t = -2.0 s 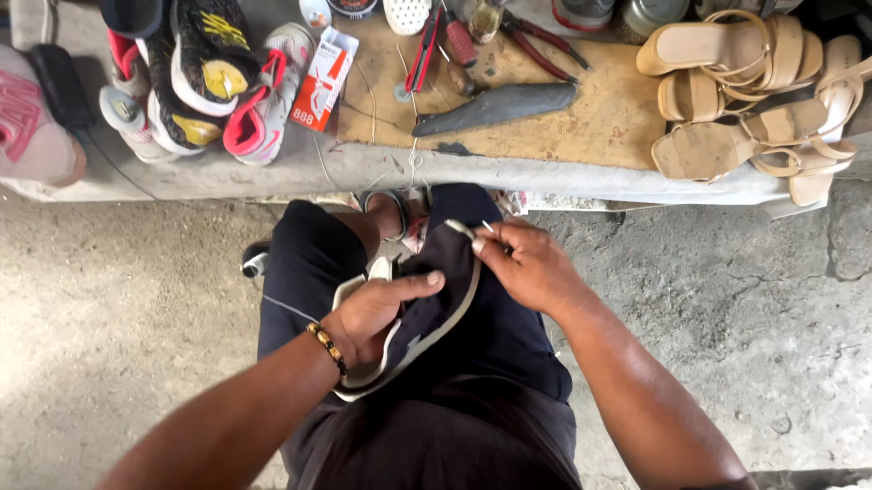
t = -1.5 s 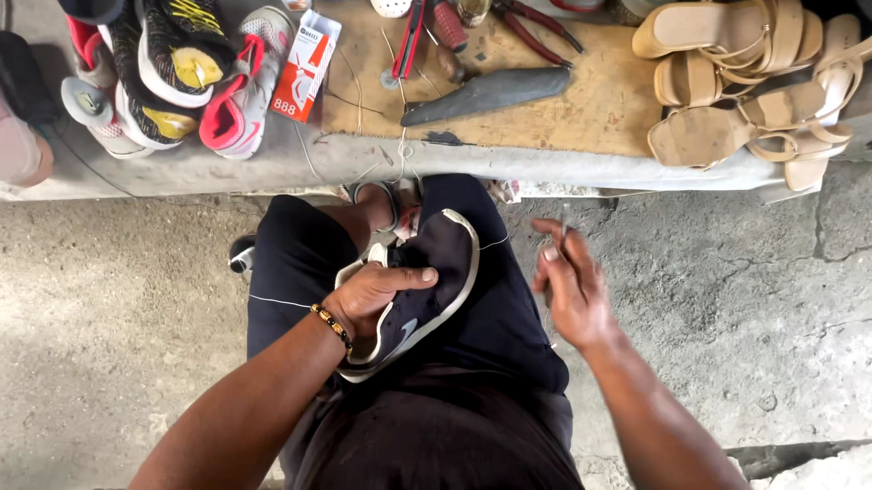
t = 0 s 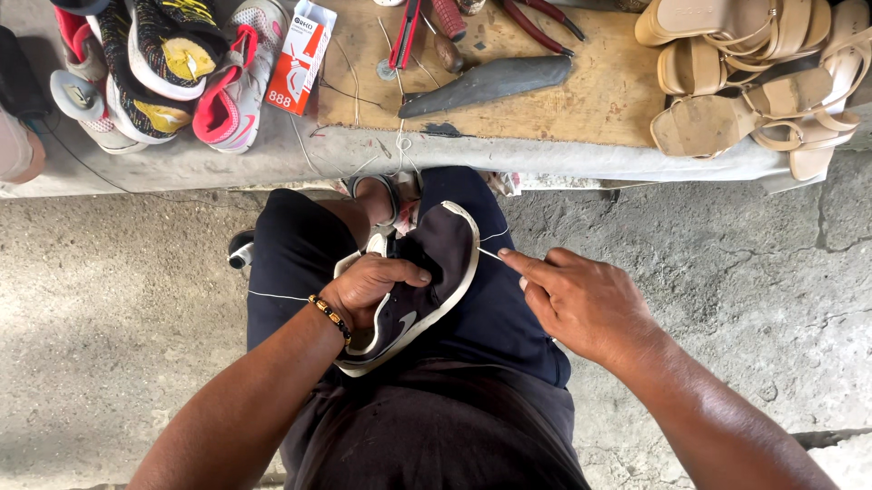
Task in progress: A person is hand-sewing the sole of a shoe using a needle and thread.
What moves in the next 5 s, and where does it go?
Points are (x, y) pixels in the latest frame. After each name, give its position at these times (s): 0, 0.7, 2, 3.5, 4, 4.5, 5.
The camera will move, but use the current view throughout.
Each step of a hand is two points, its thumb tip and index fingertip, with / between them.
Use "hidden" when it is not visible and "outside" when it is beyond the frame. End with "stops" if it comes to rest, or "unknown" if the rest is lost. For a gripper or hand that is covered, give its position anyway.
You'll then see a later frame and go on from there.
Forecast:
wooden-handled stitching awl: (518, 267) (510, 255) (496, 249) (516, 247) (508, 249) (508, 245) (508, 240)
white sewing thread: (495, 237) (495, 237) (495, 237) (348, 314) (277, 313) (276, 311) (493, 229)
left hand: (419, 279)/(424, 267) (428, 282)/(437, 273) (449, 268)/(447, 266) (333, 335)/(343, 332) (421, 275)/(417, 287) stops
right hand: (531, 282)/(506, 257) (531, 261)/(494, 250) (504, 255)/(471, 246) (519, 256)/(498, 238) (502, 254)/(520, 265) (504, 245)/(518, 255) (477, 246)/(524, 254)

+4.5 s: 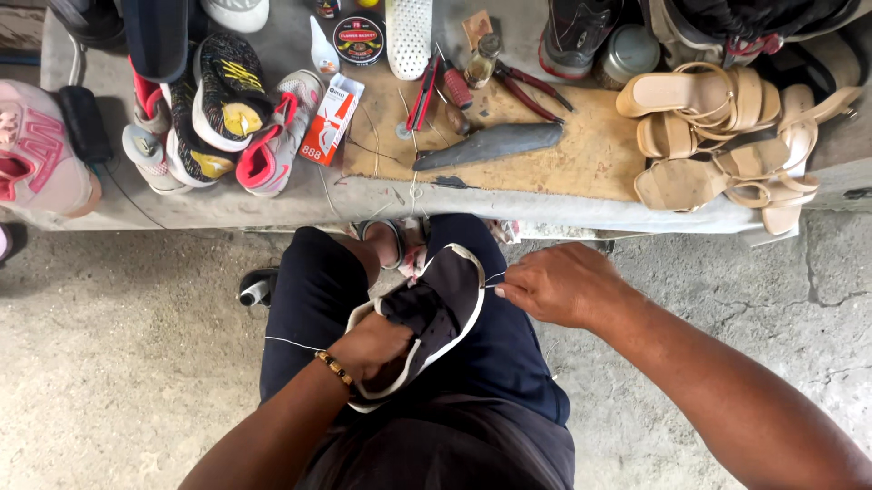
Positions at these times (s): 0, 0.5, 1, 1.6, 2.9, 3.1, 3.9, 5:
wooden-handled stitching awl: (510, 287) (509, 283) (554, 297) (506, 282) (521, 289) (561, 307) (535, 318) (499, 285)
white sewing thread: (294, 343) (496, 272) (512, 263) (494, 268) (500, 277) (507, 275) (516, 284) (368, 327)
left hand: (425, 314)/(422, 325) (424, 312)/(424, 324) (423, 315)/(424, 328) (346, 340)/(362, 332) (355, 360)/(316, 383) (382, 352)/(382, 351) (386, 351)/(395, 338) (353, 337)/(316, 368)
right hand: (506, 287)/(519, 297) (482, 288)/(525, 297) (562, 246)/(555, 272) (467, 292)/(497, 292) (525, 292)/(509, 283) (556, 294)/(540, 289) (536, 287)/(547, 312) (468, 287)/(498, 285)

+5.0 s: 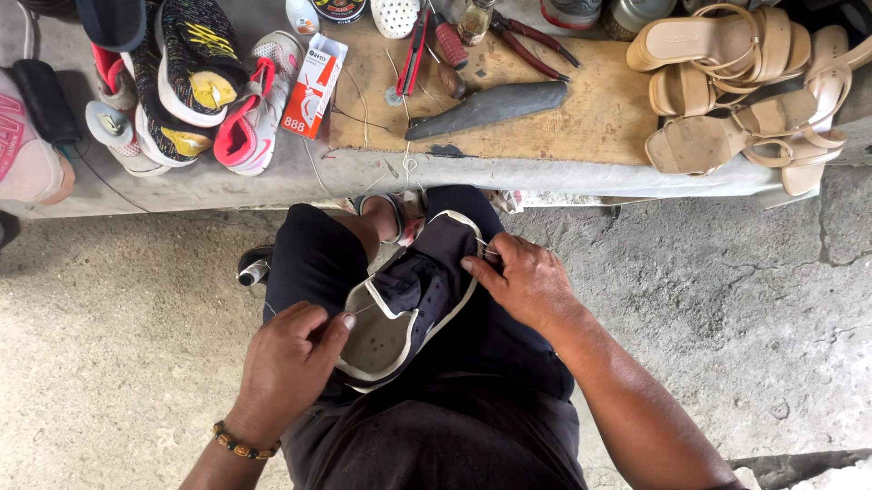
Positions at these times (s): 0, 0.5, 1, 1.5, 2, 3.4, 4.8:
wooden-handled stitching awl: (499, 260) (499, 259) (547, 248) (552, 289) (519, 283) (510, 272) (504, 260)
white sewing thread: (362, 309) (353, 308) (497, 244) stops
left hand: (347, 319)/(310, 352) (327, 320)/(283, 354) (440, 281)/(444, 267) (410, 259)/(431, 257) (408, 253)/(436, 252) (406, 252)/(435, 257) (425, 271)/(434, 283)
right hand: (467, 263)/(498, 260) (468, 261)/(497, 259) (533, 245)/(522, 236) (550, 285)/(532, 267) (520, 291)/(498, 262) (527, 284)/(501, 267) (519, 262)/(490, 257)

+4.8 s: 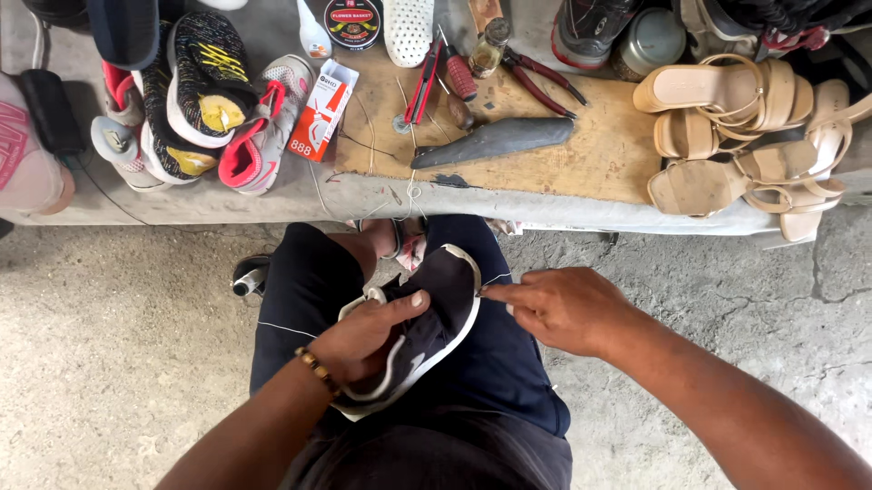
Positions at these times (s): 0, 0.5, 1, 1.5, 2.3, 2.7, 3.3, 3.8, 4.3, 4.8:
dark sneaker with white sole: (420, 327) (407, 341) (407, 341) (418, 331) (421, 329) (417, 328) (421, 328) (408, 329) stops
wooden-handled stitching awl: (504, 297) (508, 296) (508, 294) (501, 302) (500, 297) (518, 290) (538, 291) (500, 298) (514, 293) (518, 300)
white sewing thread: (497, 278) (328, 351) (359, 368) (284, 338) (290, 339) (494, 279) (498, 280) (312, 326) (493, 285) (349, 337)
left hand: (425, 304)/(433, 314) (303, 372)/(285, 358) (328, 408)/(343, 402) (411, 329)/(407, 339) (421, 325)/(420, 334) (422, 326)/(423, 333) (421, 320)/(425, 328) (275, 338)/(293, 320) (343, 345)/(353, 315) (338, 355)/(327, 371)
right hand: (519, 300)/(490, 293) (517, 306)/(493, 290) (519, 305)/(495, 285) (485, 302)/(493, 299) (477, 299)/(510, 304) (475, 301)/(524, 301) (512, 287)/(514, 296) (468, 302)/(496, 311) (516, 297)/(502, 287) (525, 304)/(508, 294)

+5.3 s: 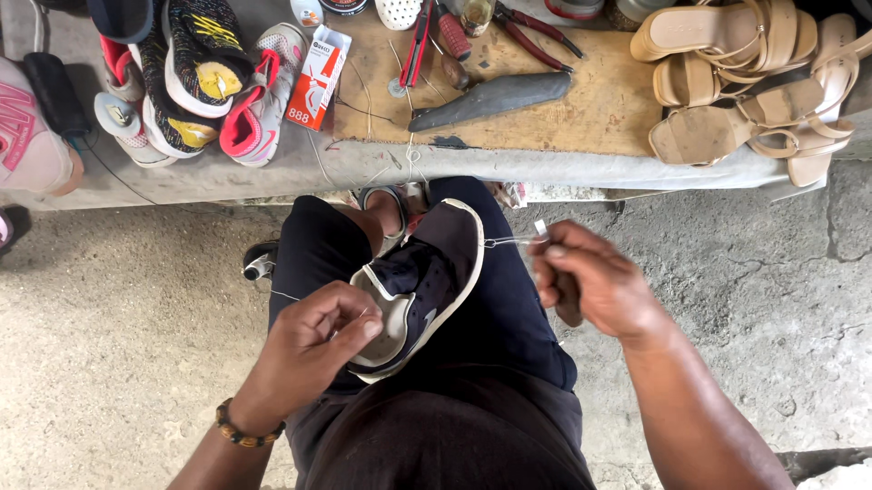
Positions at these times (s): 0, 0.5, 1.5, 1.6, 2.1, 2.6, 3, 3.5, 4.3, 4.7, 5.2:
wooden-handled stitching awl: (559, 278) (539, 255) (504, 254) (502, 253) (503, 255) (538, 269) (552, 244) (501, 253) (519, 282) stops
white sewing thread: (507, 241) (498, 237) (489, 240) (487, 239) (355, 295) (499, 241) (508, 238) (497, 245) stops
left hand: (377, 323)/(376, 326) (385, 318)/(401, 295) (369, 306)/(342, 327) (365, 305)/(333, 330) (337, 302)/(301, 333) (383, 303)/(359, 336) (444, 271)/(447, 258) (431, 284)/(436, 274) (432, 272)/(435, 259) stops
right hand: (552, 252)/(533, 256) (517, 253)/(507, 215) (469, 257)/(500, 258) (469, 258)/(500, 260) (470, 257)/(501, 262) (519, 233)/(521, 234) (542, 242)/(531, 231) (483, 261)/(483, 242) (520, 290)/(500, 259) (521, 289)/(499, 261) (524, 290)/(502, 267)

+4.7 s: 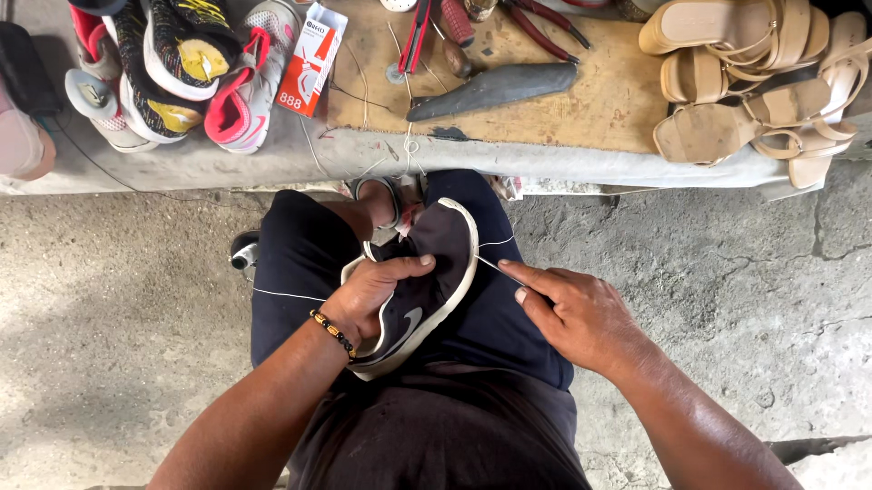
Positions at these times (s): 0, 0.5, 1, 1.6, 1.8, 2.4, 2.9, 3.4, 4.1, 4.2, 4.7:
wooden-handled stitching awl: (519, 280) (516, 280) (509, 271) (503, 267) (498, 266) (508, 255) (513, 258) (513, 258) (501, 260) stops
white sewing thread: (497, 242) (497, 242) (497, 242) (497, 242) (497, 242) (497, 242) (336, 296) (362, 305) (288, 296) (288, 296) (295, 297)
left hand: (427, 268)/(429, 253) (425, 271)/(428, 256) (426, 278)/(430, 260) (435, 279)/(441, 262) (439, 280)/(444, 262) (423, 277)/(427, 269) (310, 313)/(314, 305) (368, 309)/(384, 307) (419, 288)/(418, 292) (418, 288)/(419, 291) (424, 292)/(425, 292)
right hand: (522, 289)/(500, 260) (524, 290)/(502, 266) (528, 282)/(496, 264) (522, 276)/(486, 264) (518, 278)/(481, 266) (524, 263)/(492, 253) (520, 265)/(495, 251) (516, 265)/(499, 251) (486, 262)/(502, 264) (485, 260)/(505, 265) (485, 258)/(509, 261)

